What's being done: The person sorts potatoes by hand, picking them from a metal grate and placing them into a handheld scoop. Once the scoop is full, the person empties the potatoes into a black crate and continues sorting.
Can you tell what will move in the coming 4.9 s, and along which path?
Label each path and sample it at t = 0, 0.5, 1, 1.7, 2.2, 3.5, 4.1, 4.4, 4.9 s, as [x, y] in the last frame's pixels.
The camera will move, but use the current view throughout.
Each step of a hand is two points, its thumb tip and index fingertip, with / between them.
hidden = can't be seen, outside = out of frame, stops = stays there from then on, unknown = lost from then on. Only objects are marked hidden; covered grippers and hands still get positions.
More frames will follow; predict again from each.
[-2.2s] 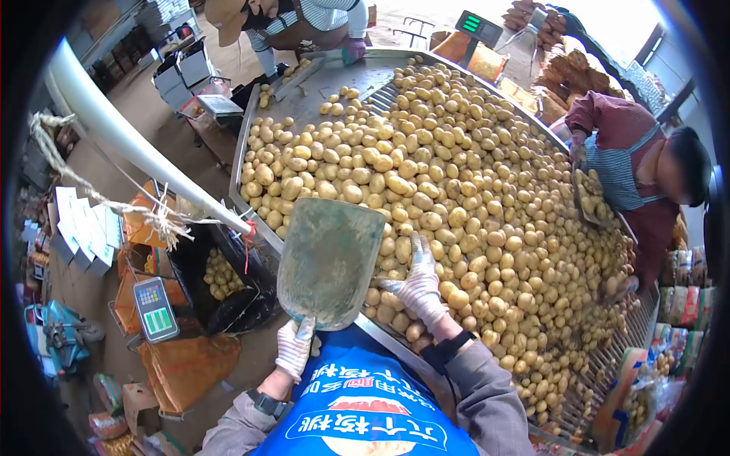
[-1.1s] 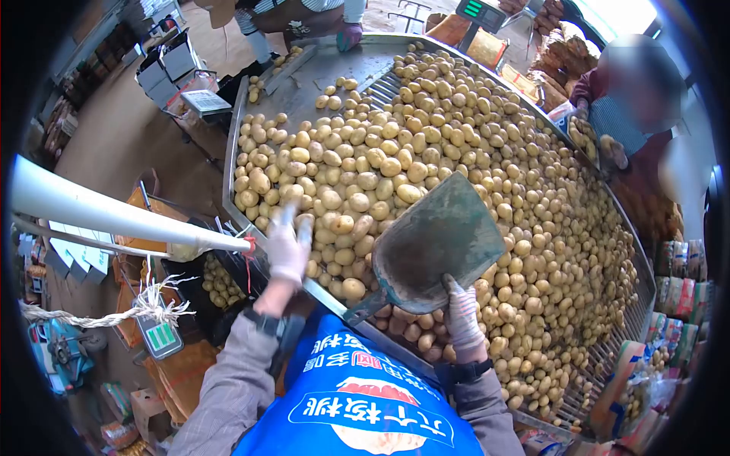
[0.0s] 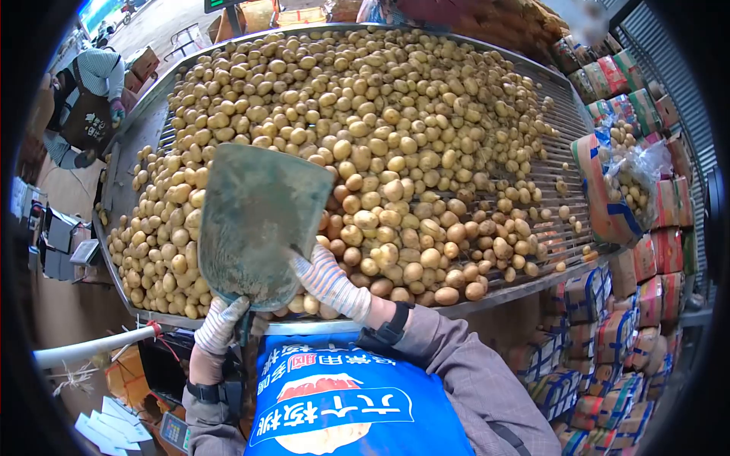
green metal scoop: [260, 226] [268, 235] [303, 212] [378, 207] [392, 201] [376, 202] [287, 193] [268, 193] [247, 193]
yellow potato: hidden hidden hidden hidden hidden [490, 241] [447, 257] hidden hidden
left hand: [236, 292]/[248, 296] [264, 303]/[271, 308] [295, 288]/[298, 296] [369, 279]/[368, 287] [387, 271]/[388, 275] [365, 269]/[365, 273] [285, 264]/[290, 261] [266, 258]/[272, 261] [264, 263]/[269, 267]
right hand: [283, 253]/[288, 237] [374, 203]/[367, 189] [357, 244]/[356, 216] [467, 250]/[488, 217] [517, 247]/[537, 231] [505, 217]/[487, 213] [458, 232]/[448, 225] [408, 218]/[416, 204] [347, 233]/[348, 212]

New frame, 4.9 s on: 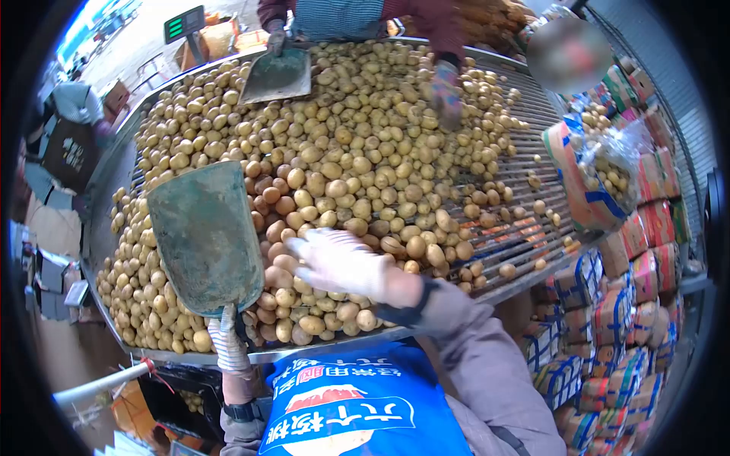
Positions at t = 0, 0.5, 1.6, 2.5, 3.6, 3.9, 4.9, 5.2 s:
green metal scoop: [205, 237] [235, 240] [329, 206] [530, 198] [397, 224] [363, 219] [255, 161] [233, 135]
left hand: [229, 302]/[235, 304] [263, 307]/[271, 306] [336, 297]/[336, 290] [268, 270]/[246, 237] [220, 270]/[202, 237] [215, 273]/[200, 239] [139, 238]/[122, 215] [186, 266]/[174, 236]
right hand: [295, 271]/[296, 248] [353, 382]/[327, 326] [339, 292]/[330, 285] [546, 248]/[544, 254] [430, 241]/[427, 241] [390, 245]/[383, 239] [259, 196]/[273, 192] [257, 178]/[270, 135]

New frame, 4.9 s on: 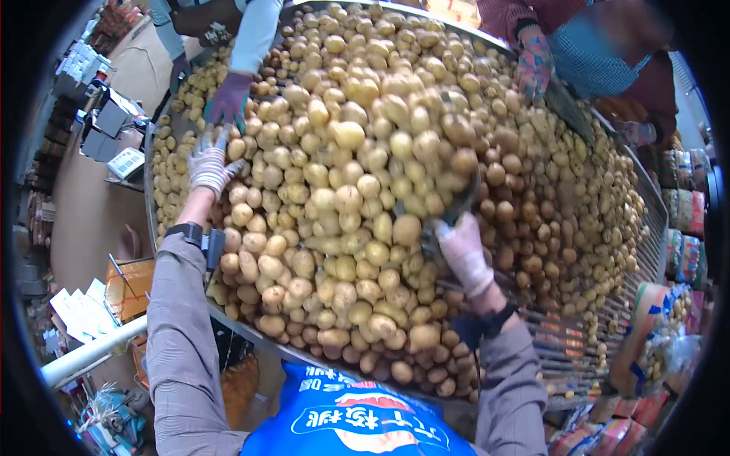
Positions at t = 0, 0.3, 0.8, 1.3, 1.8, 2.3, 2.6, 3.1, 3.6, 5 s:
green metal scoop: [445, 177] [447, 139] [541, 219] [584, 327] [582, 357] [435, 294] [422, 289] [477, 328] [507, 302] [510, 285]
yellow potato: hidden hidden hidden hidden hidden hidden [509, 394] [522, 377] [500, 326] [503, 311]
left hand: [238, 165]/[227, 126] [312, 273]/[313, 230] [321, 246]/[322, 213] [425, 358]/[444, 349] [452, 302]/[478, 279] [428, 357]/[435, 343] [405, 353]/[414, 345] [434, 377]/[436, 358] [476, 353]/[471, 351] [486, 334]/[478, 332]
right hand: [431, 223]/[443, 223] [448, 210]/[490, 175] [529, 297]/[571, 280] [538, 376]/[545, 380] [524, 401]/[529, 394] [474, 401]/[493, 385] [532, 396]/[514, 382] [514, 384]/[532, 353] [600, 299]/[614, 292] [612, 278]/[599, 263]

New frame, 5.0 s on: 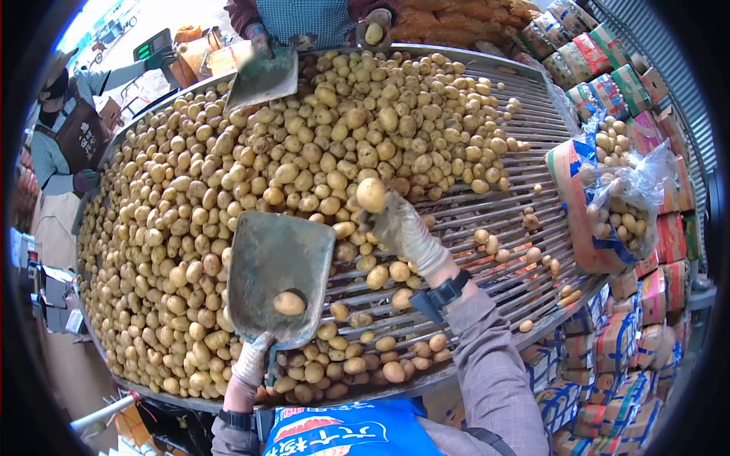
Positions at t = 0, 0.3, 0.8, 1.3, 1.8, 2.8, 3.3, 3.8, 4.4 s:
green metal scoop: [279, 277] [271, 281] [225, 292] [203, 296] [212, 300] [236, 298] [267, 306] [268, 312] [201, 327]
yellow potato: [289, 303] [281, 304] [246, 330] [226, 323] [234, 328] [256, 330] [281, 340] [284, 348] [229, 363]
yellow potato: [371, 195] [335, 233] [232, 308] [214, 302] [222, 307] [246, 307] [273, 316] [277, 324] [216, 338]
yellow potato: hidden hidden hidden hidden hidden [328, 340] [246, 327] [253, 343] [208, 361]
yellow potato: hidden hidden hidden hidden hidden hidden hidden [391, 269] [230, 337]
left hand: [269, 333]/[277, 333] [265, 336]/[275, 335] [231, 348]/[242, 348] [216, 348]/[229, 355] [222, 351]/[235, 358] [239, 352]/[249, 360] [256, 361]/[265, 361] [266, 370]/[271, 365] [214, 380]/[232, 393]
right hand: [393, 191]/[370, 188] [328, 242]/[320, 218] [297, 231]/[297, 197] [336, 287]/[330, 249] [317, 278]/[305, 262] [330, 335]/[312, 316] [369, 281]/[368, 259] [383, 273]/[386, 260] [377, 378]/[383, 344]

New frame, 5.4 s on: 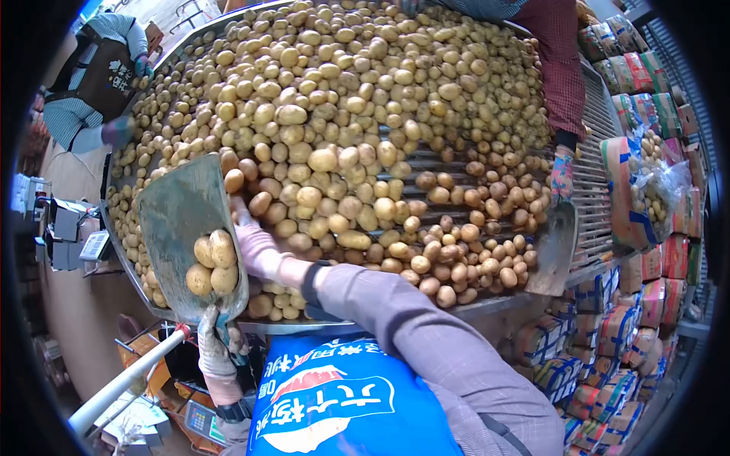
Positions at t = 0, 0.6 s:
green metal scoop: [192, 237] [175, 237]
yellow potato: [225, 279] [208, 272]
yellow potato: [206, 251] [190, 247]
yellow potato: [200, 279] [184, 275]
yellow potato: [222, 247] [205, 241]
right hand: [228, 252]/[216, 208] [343, 216]/[346, 189]

